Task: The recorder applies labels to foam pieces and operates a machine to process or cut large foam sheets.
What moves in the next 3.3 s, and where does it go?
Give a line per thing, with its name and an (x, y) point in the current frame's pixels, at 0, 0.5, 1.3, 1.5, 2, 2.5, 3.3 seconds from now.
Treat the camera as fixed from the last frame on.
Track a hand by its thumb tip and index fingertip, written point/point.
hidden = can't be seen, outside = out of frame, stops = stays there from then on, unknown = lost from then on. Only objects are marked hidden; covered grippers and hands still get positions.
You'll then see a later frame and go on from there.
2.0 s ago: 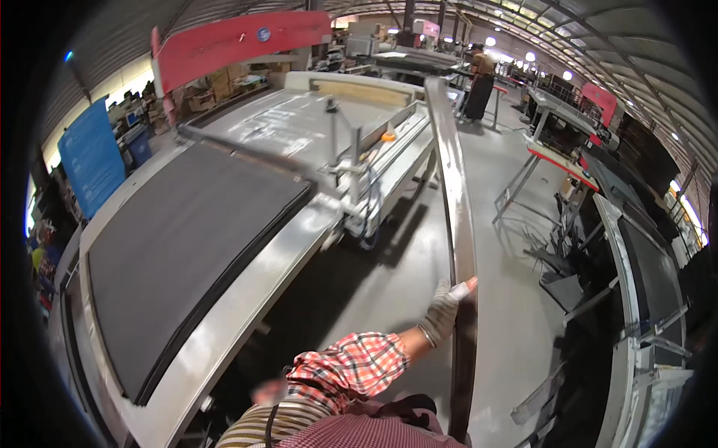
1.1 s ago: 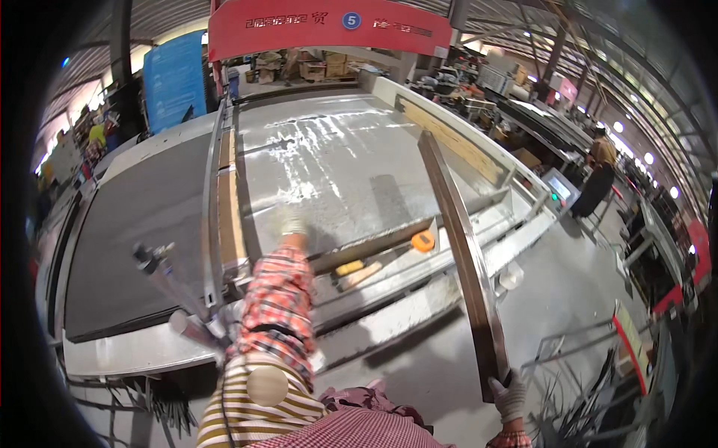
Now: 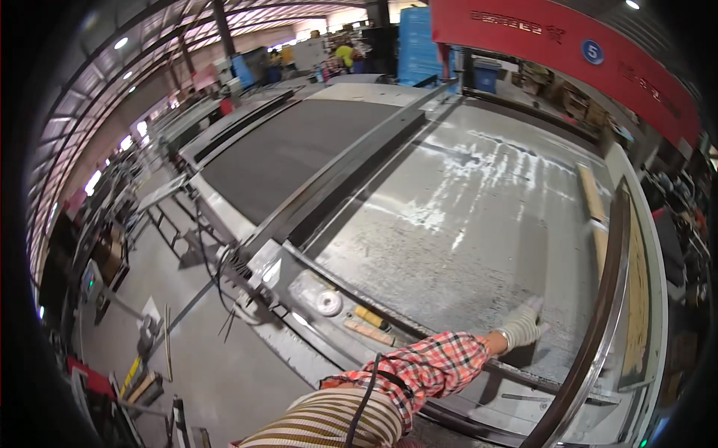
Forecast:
long brown metal bar: (602, 314) (543, 317) (371, 199) (330, 198) (321, 181) (374, 173) (349, 155)
dark gray cut foam slab: (286, 151) (286, 151) (286, 151) (286, 151) (286, 151) (270, 165) (259, 153)
left hand: (545, 324)/(539, 294) (344, 399)/(357, 384) (205, 328)/(208, 321) (208, 303)/(213, 298) (200, 223)/(205, 219) (224, 163)/(219, 157) (215, 165)/(210, 163)
right hand: outside (535, 439)/(565, 411) (364, 238)/(386, 236) (338, 240)/(345, 244) (252, 312)/(268, 308) (365, 221)/(388, 234) (335, 208)/(352, 212)

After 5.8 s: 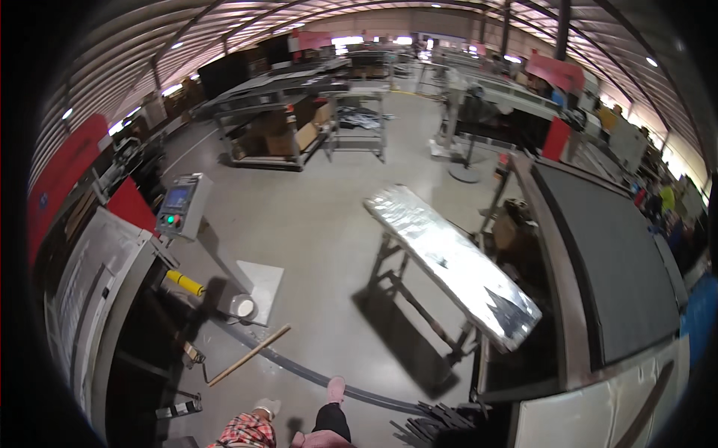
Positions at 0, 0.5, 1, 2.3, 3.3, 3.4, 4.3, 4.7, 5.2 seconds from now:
large dark gray foam sheet: hidden hidden hidden (135, 153) (135, 152) (136, 147) (153, 163) (147, 160) (155, 147)
left hand: (287, 402)/(281, 405) (310, 267)/(309, 274) (263, 199)/(262, 207) (164, 188)/(167, 194) (141, 155)/(142, 159) (141, 149)/(142, 152) (187, 138)/(192, 141) (184, 135)/(188, 137) (190, 137)/(193, 139)
right hand: (591, 447)/outside (561, 337)/(582, 350) (309, 142)/(312, 136) (229, 142)/(229, 143) (155, 152)/(157, 159) (150, 154)/(152, 162) (147, 152)/(146, 154) (144, 163)/(146, 168) (147, 148)/(147, 152)

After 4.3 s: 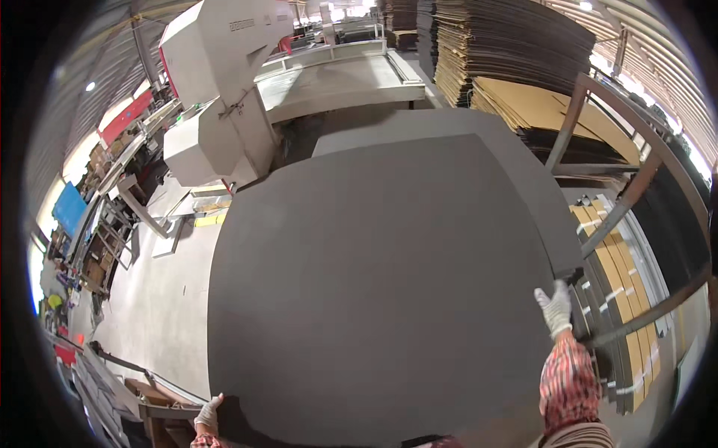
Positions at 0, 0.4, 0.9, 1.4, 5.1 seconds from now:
large dark gray foam sheet: (376, 291) (391, 270) (387, 325) (309, 374) (145, 125)
left hand: (219, 394)/(227, 403) (227, 402)/(231, 410) (244, 425)/(242, 422) outside unknown
right hand: (533, 307)/(542, 298) (558, 290)/(555, 301) (570, 315)/(580, 317) (604, 370)/(596, 363) (124, 129)/(126, 117)

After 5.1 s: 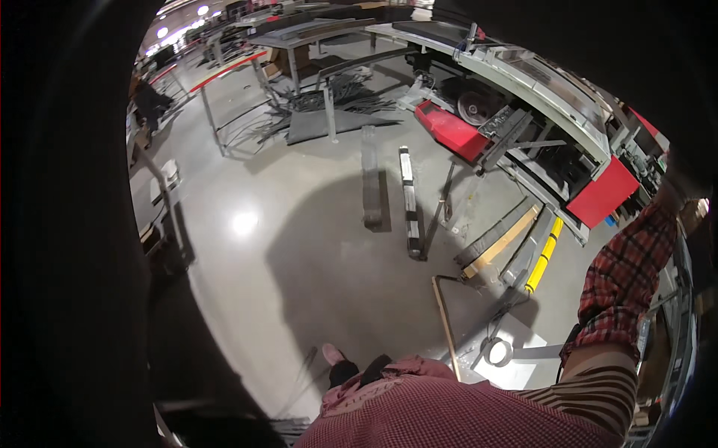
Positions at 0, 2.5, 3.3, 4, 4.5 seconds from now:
large dark gray foam sheet: (79, 224) (66, 223) (83, 252) (89, 251) (105, 261)

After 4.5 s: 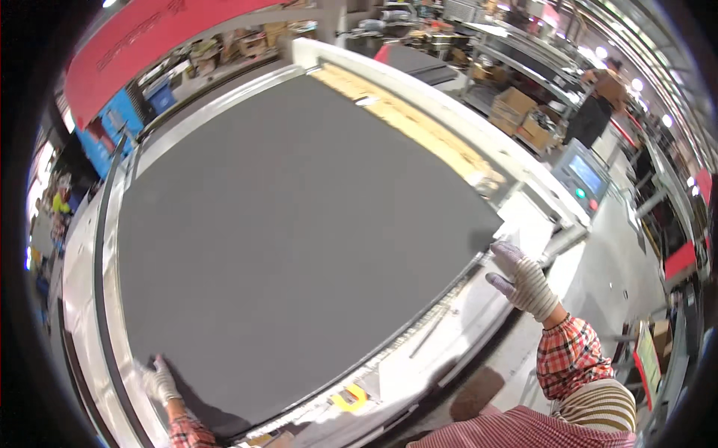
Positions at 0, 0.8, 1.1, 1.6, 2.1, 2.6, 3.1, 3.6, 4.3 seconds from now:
large dark gray foam sheet: (286, 235) (247, 239) stops
long wooden stick: hidden hidden hidden hidden hidden hidden hidden (499, 259) (466, 267)
left hand: (156, 360)/(136, 362) (380, 271)/(338, 247) (358, 286)/(322, 256) (365, 283)/(330, 254) (401, 277)/(355, 255) unknown
right hand: (492, 278)/(498, 248) (585, 195)/(584, 190) (571, 175)/(571, 173) (575, 191)/(574, 189) (578, 188)/(576, 188) (574, 187)/(574, 179) (570, 305)/(569, 307) (553, 358)/(550, 361) (562, 371)/(562, 365)

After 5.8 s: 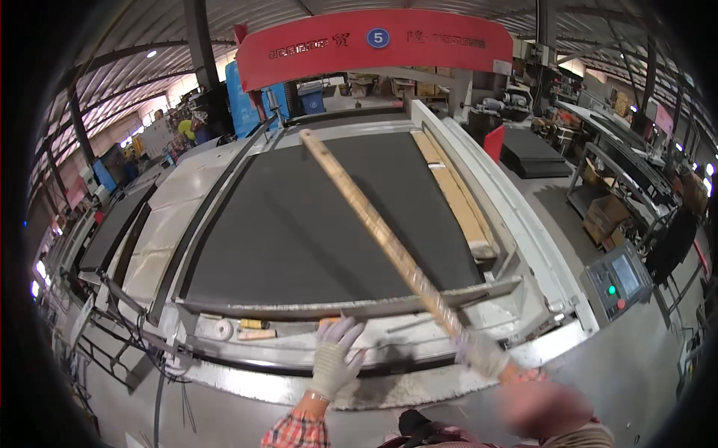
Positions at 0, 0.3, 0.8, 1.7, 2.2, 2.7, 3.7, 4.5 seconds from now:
long brown metal bar: (131, 237) (131, 237) (131, 237) (131, 237) (131, 237) (111, 260) (161, 258) (205, 243)
long wooden stick: (387, 241) (426, 159) (459, 185) (361, 182) (334, 212) stops
left hand: (361, 349)/(357, 326) (289, 398)/(280, 383) (286, 398)/(277, 381) outside (152, 367)/(150, 364) (127, 299)/(121, 298) (178, 259)/(182, 256) (207, 264)/(210, 252)
right hand: (456, 339)/(457, 349) (447, 197)/(452, 193) (477, 218)/(479, 217) (405, 224)/(407, 211) (292, 309)/(289, 284) (346, 331)/(353, 318) (174, 323)/(184, 324) (164, 350)/(171, 342)

